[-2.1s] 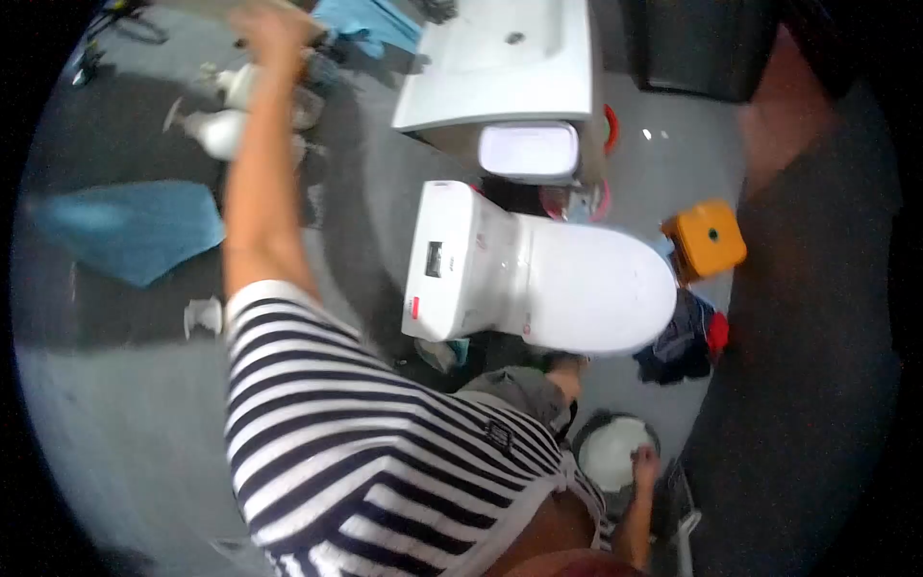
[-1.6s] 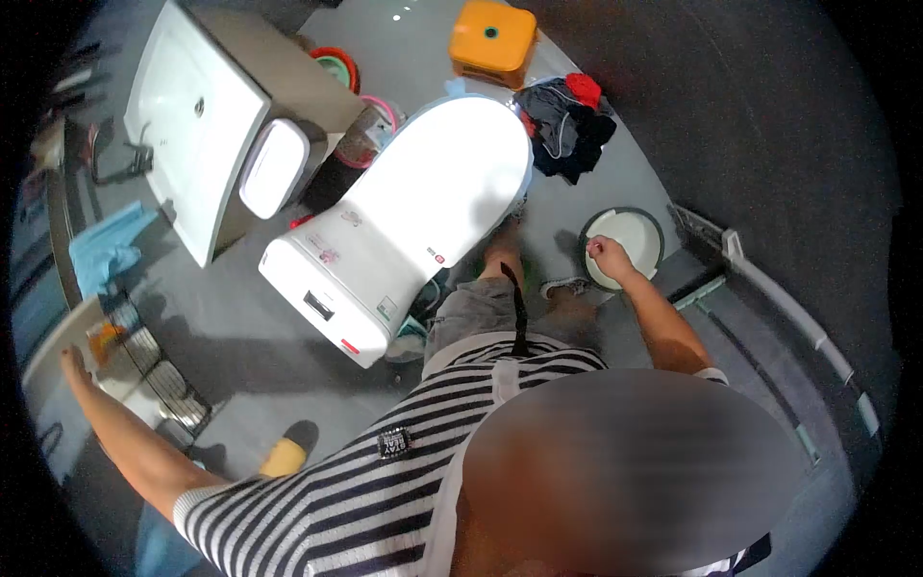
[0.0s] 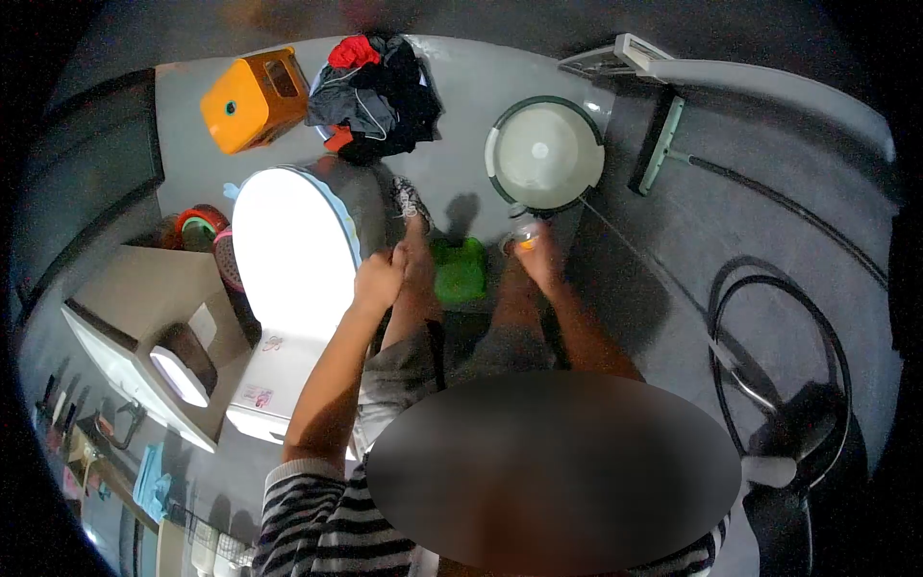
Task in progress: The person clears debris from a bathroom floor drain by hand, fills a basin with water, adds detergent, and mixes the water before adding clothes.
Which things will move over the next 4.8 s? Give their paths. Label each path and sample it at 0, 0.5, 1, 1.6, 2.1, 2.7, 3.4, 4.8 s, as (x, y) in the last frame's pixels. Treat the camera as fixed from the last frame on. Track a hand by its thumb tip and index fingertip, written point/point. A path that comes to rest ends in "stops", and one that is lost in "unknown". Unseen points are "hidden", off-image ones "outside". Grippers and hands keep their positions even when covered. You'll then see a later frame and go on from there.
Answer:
clear plastic bottle with orange label: (528, 241) (552, 240) (546, 220) (414, 302) (262, 475) (185, 534) (192, 547) hidden
black bottle cap: hidden hidden hidden (366, 301) (184, 477) (156, 547) hidden hidden
left hand: (399, 247)/(390, 266) (347, 287)/(353, 306) (367, 288)/(365, 296) (390, 301)/(357, 286) (188, 489)/(179, 462) (165, 553)/(143, 538) (176, 559)/(175, 558) (363, 242)/(327, 224)
right hand: (516, 243)/(532, 221) (541, 223)/(554, 216) (533, 217)/(548, 208) (412, 312)/(407, 268) (246, 485)/(227, 437) (153, 503)/(169, 481) (332, 288)/(345, 285) (521, 179)/(520, 166)

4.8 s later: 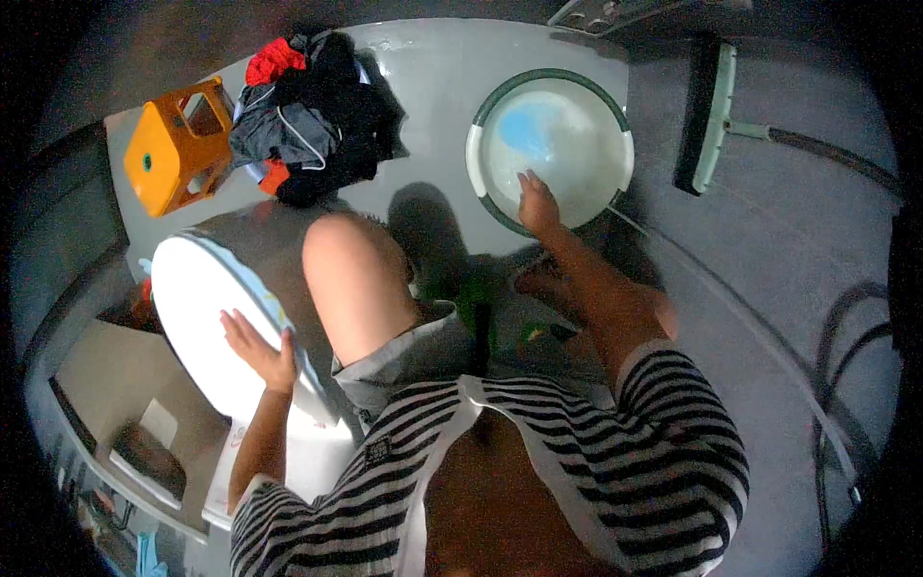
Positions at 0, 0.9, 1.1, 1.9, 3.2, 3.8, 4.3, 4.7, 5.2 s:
right hand: (525, 191)/(521, 173) (513, 173)/(523, 158) (528, 157)/(544, 147) (512, 173)/(516, 163) (519, 166)/(525, 154) (514, 162)/(521, 153) (527, 157)/(535, 153) (522, 158)/(528, 148) (529, 157)/(535, 153)

